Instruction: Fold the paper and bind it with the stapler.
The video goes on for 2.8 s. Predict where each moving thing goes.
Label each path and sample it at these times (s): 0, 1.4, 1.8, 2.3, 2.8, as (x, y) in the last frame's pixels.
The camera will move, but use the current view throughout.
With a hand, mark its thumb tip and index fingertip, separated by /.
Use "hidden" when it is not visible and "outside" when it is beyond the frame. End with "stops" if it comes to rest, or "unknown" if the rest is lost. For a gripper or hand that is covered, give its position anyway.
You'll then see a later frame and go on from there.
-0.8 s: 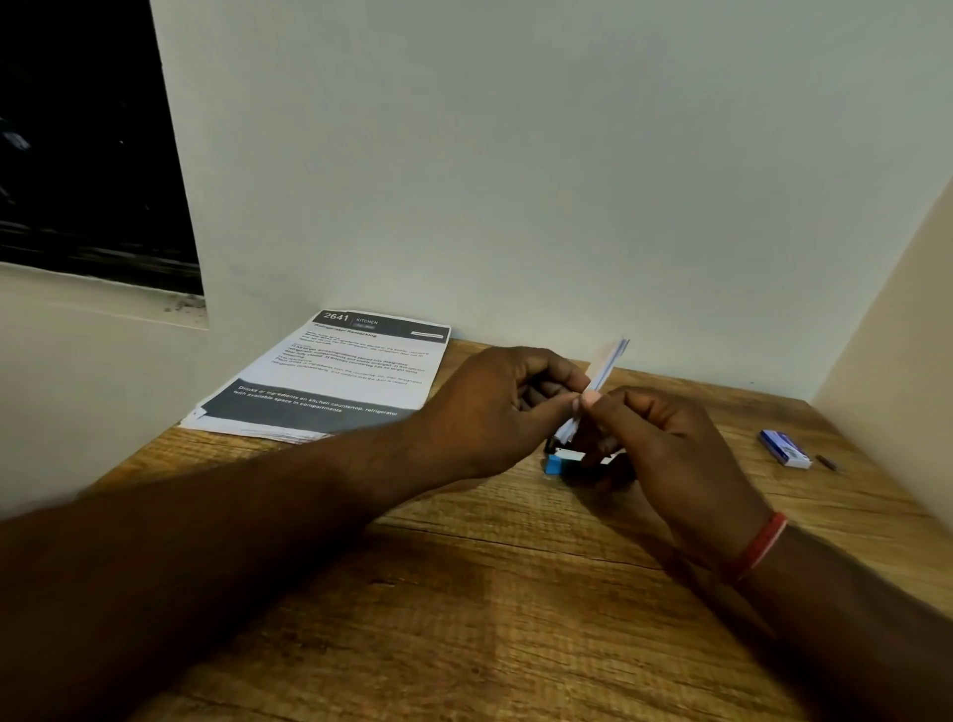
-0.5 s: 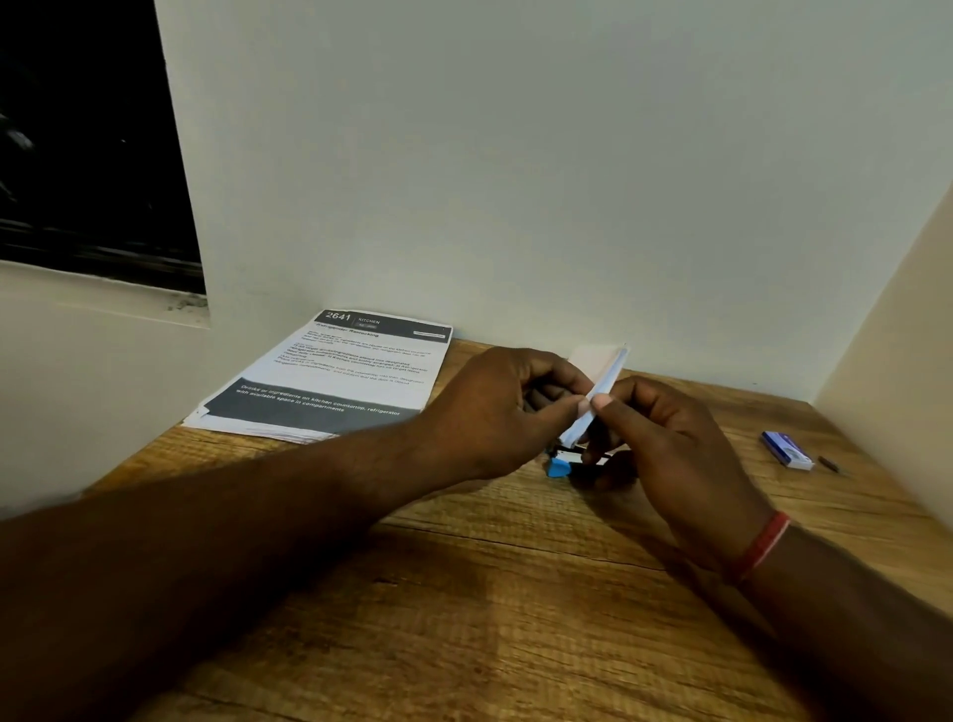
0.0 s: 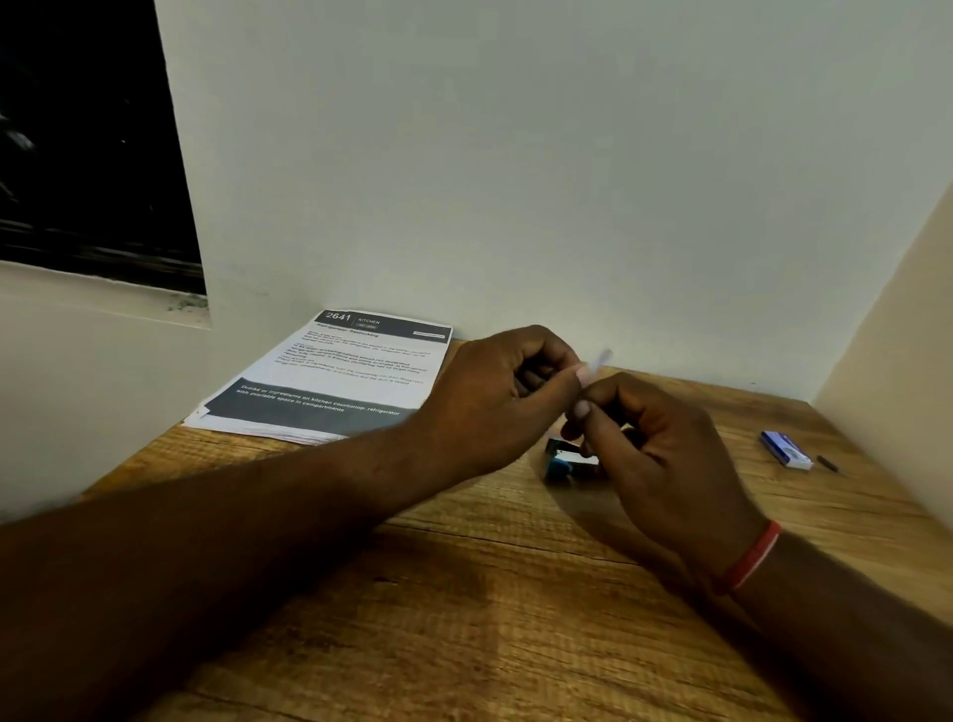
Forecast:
folded white paper: (588, 375) (569, 405) (473, 289) (412, 364) (424, 362)
small blue and silver stapler: (582, 463) (582, 463) (582, 463) (596, 452) (751, 420)
left hand: (574, 377)/(567, 384) (552, 389)/(556, 376) (451, 298)/(456, 292) (391, 386)/(392, 388) (442, 393)/(405, 392)
right hand: (587, 402)/(570, 425) (623, 393)/(621, 389) (580, 435)/(593, 398) (580, 455)/(588, 451) (738, 432)/(751, 437)

